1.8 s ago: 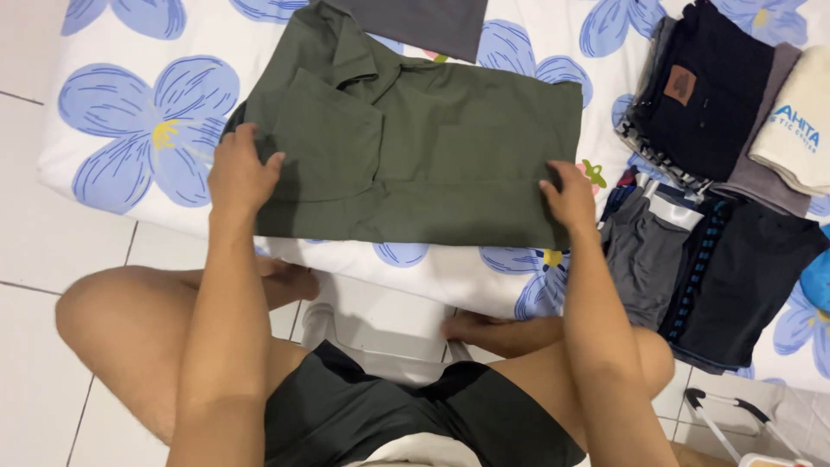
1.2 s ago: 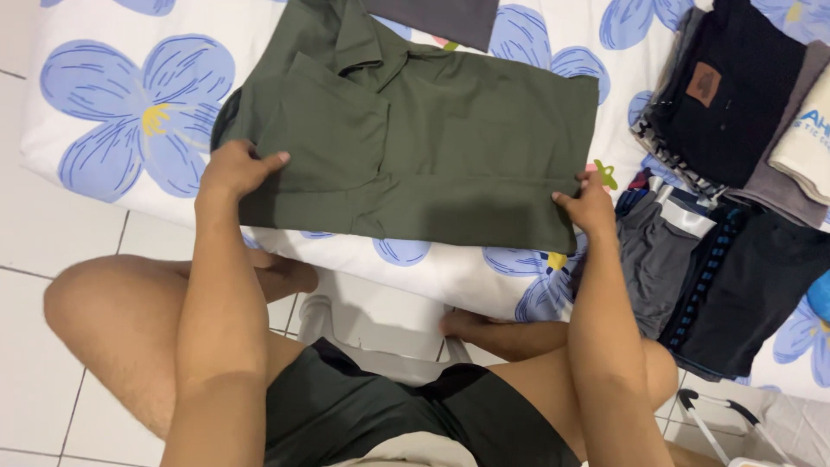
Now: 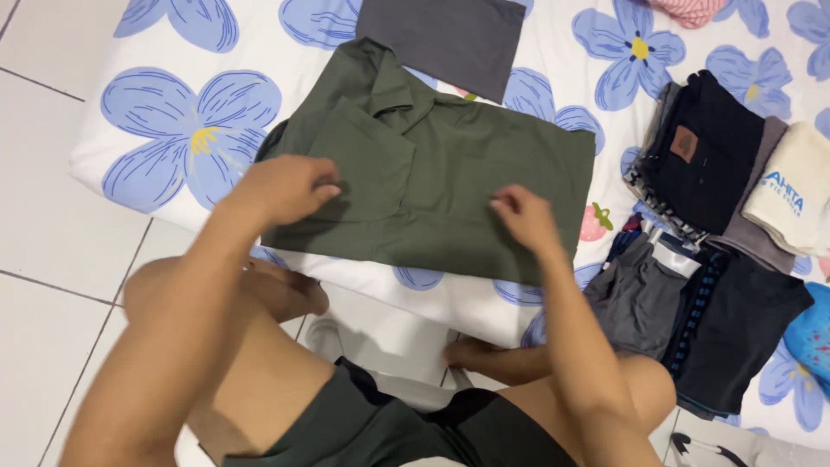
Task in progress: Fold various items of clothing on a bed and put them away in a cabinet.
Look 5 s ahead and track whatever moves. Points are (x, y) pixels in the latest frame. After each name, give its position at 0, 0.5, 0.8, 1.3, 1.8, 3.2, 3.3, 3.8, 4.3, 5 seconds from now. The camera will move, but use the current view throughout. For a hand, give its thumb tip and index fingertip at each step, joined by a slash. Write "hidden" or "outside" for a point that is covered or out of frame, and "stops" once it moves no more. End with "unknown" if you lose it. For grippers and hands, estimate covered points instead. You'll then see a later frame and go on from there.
olive green button-up shirt: (428, 175) (410, 184) (416, 175) (417, 179) (417, 175) (421, 174) (418, 176) (429, 172) (448, 199) (431, 215)
left hand: (328, 190)/(326, 179) (313, 205)/(307, 195) (288, 187)/(284, 171) (299, 184)/(308, 170) (307, 194)/(307, 165) (322, 85)/(308, 77) (307, 82)/(298, 79) (348, 34)/(347, 22) (367, 112)/(358, 79) (332, 177)/(327, 166)
right hand: (499, 201)/(505, 194) (399, 155)/(410, 153) (355, 201)/(356, 192) (379, 236)/(370, 218) (379, 224)/(385, 209) (585, 148)/(600, 126) (584, 149)/(593, 137) (585, 147)/(592, 137) (596, 210)/(600, 200) (578, 229)/(577, 229)

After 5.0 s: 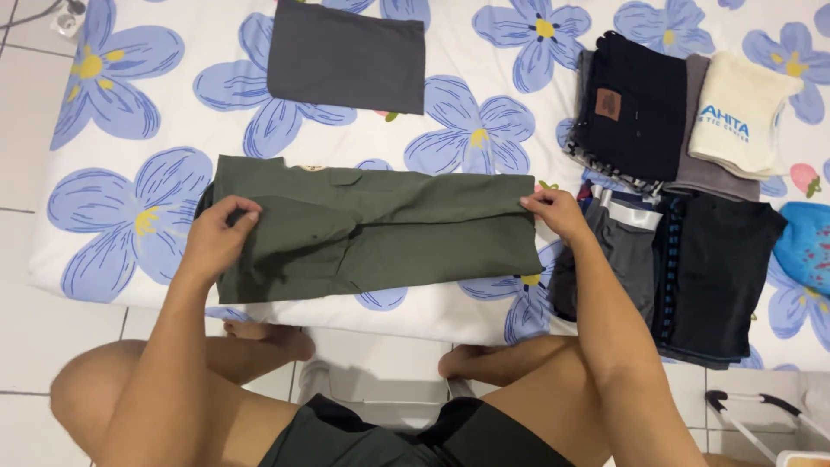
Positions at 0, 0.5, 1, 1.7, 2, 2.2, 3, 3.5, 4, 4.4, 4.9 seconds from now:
olive green button-up shirt: (370, 227) (364, 226) (369, 228) (353, 224) (354, 225) (356, 226) (370, 227) (365, 227) (356, 229) (349, 234) (334, 228)
left hand: (256, 216)/(253, 207) (241, 182)/(217, 160) (238, 174)/(211, 162) (231, 181)/(241, 173) (247, 198)/(251, 185) (240, 198)/(247, 188) (235, 178)/(219, 165) (252, 186)/(255, 171) (246, 184)/(250, 167) (248, 194)/(238, 170) (268, 230)/(270, 196)
right hand: (522, 204)/(523, 205) (476, 211)/(475, 186) (474, 225)/(462, 201) (310, 271)/(306, 262) (309, 271)/(303, 257) (305, 269)/(301, 260) (500, 213)/(507, 185) (357, 271)/(361, 261) (358, 239)/(361, 235) (354, 323)/(365, 317) (316, 269)/(317, 256)

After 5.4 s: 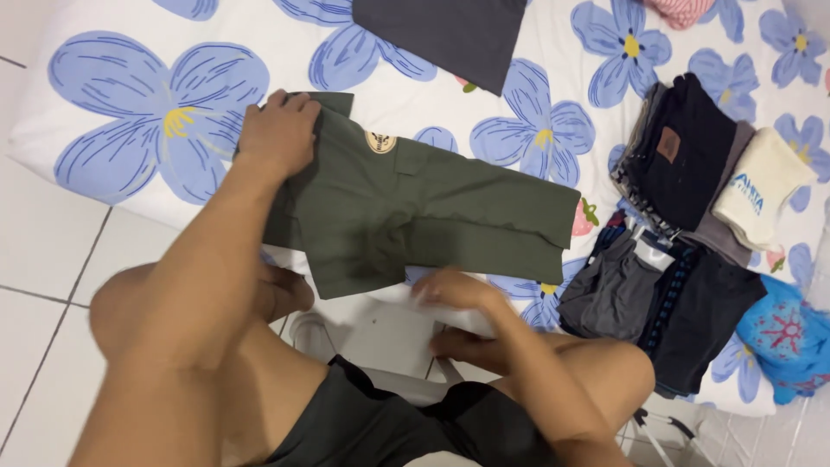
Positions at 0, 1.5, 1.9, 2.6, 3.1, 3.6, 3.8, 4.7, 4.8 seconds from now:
left hand: (311, 146)/(313, 110) (393, 138)/(406, 114) (387, 184)/(405, 155) (374, 193)/(379, 164) (316, 219)/(339, 201) (323, 167)/(327, 165) (310, 136)/(307, 120) (311, 89)/(320, 71) (343, 109)/(344, 98)
right hand: (434, 302)/(419, 291) (522, 175)/(534, 152) (546, 201)/(572, 182) (521, 217)/(537, 191) (404, 282)/(383, 272) (401, 190)/(408, 183) (400, 172)/(410, 163) (407, 140)/(418, 122) (378, 163)/(389, 131)

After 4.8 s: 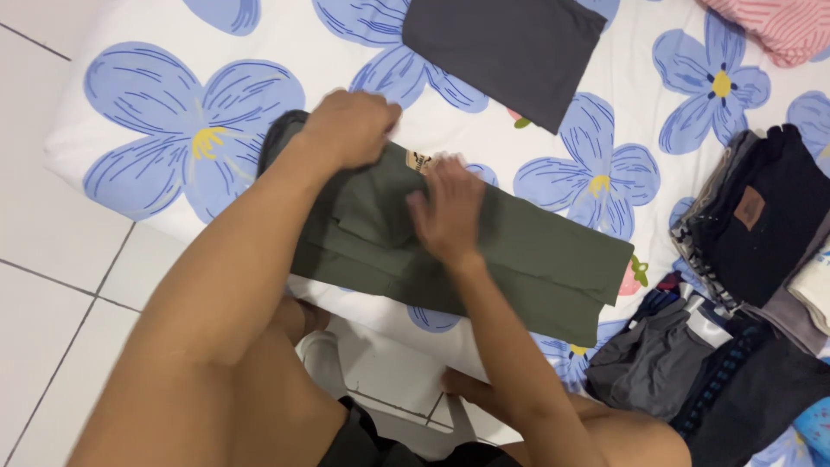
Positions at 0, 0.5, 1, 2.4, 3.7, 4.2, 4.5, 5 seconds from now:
olive green button-up shirt: (428, 253) (406, 233) (424, 232) (426, 228) (448, 244) (357, 221) (365, 198) (369, 204)
left hand: (379, 141)/(382, 129) (377, 187)/(386, 176) (386, 207)/(391, 188) (385, 172)/(394, 133) (309, 172)/(301, 144) (339, 156)/(302, 115) (304, 182)/(281, 168) (297, 185)/(282, 177)
right hand: (410, 200)/(425, 168) (398, 234)/(411, 193) (579, 280)/(608, 253) (516, 227)/(545, 203) (613, 259)/(619, 255) (362, 173)/(371, 157) (330, 218)/(330, 199) (405, 305)/(421, 274)

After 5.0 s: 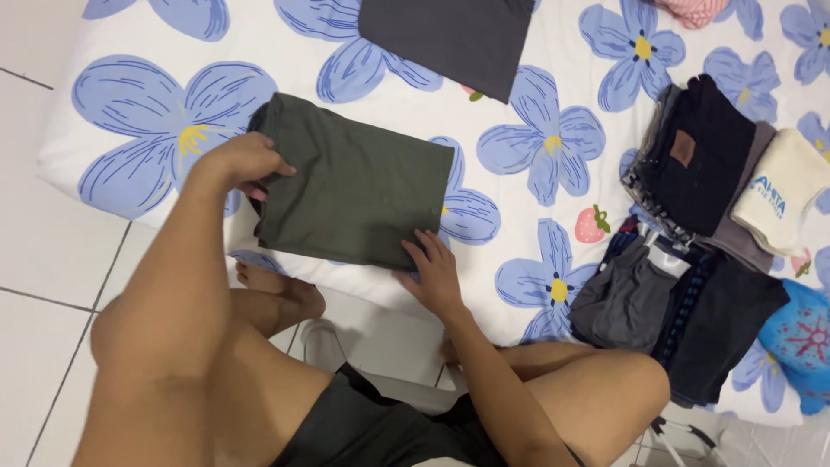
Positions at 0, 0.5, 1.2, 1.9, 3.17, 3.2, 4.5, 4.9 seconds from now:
olive green button-up shirt: (353, 184) (351, 185) (347, 186) (355, 195) (373, 175) (374, 174) (394, 228) (389, 232)
left hand: (285, 173)/(270, 171) (321, 203)/(326, 175) (264, 184)/(269, 181) (315, 190)/(309, 171) (291, 167)/(262, 174) (293, 171)/(265, 176) (290, 219)/(283, 222) (338, 202)/(322, 185)
right hand: (398, 273)/(409, 242) (417, 215)/(422, 207) (425, 250)/(424, 250) (431, 203)/(432, 190) (367, 232)/(367, 219) (387, 229)/(387, 221) (466, 236)/(473, 219) (445, 189)/(448, 178)

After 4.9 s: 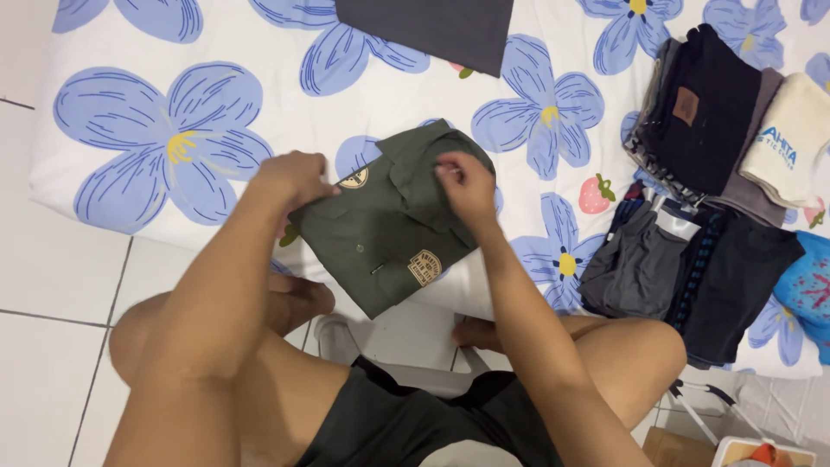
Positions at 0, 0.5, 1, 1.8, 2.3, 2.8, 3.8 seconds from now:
olive green button-up shirt: (389, 218) (401, 219) (412, 216) (410, 216) (401, 213) (407, 214) (393, 225)
left hand: (335, 192)/(317, 177) (351, 183)/(356, 169) (396, 191)/(393, 162) (398, 175)/(391, 153) (335, 183)/(337, 176) (384, 207)/(385, 193) (428, 207)/(433, 195)
right hand: (442, 169)/(445, 158) (415, 195)/(417, 180) (424, 158)/(426, 152) (447, 158)/(448, 149) (432, 136)/(434, 124) (427, 186)/(442, 166) (457, 232)/(469, 216)

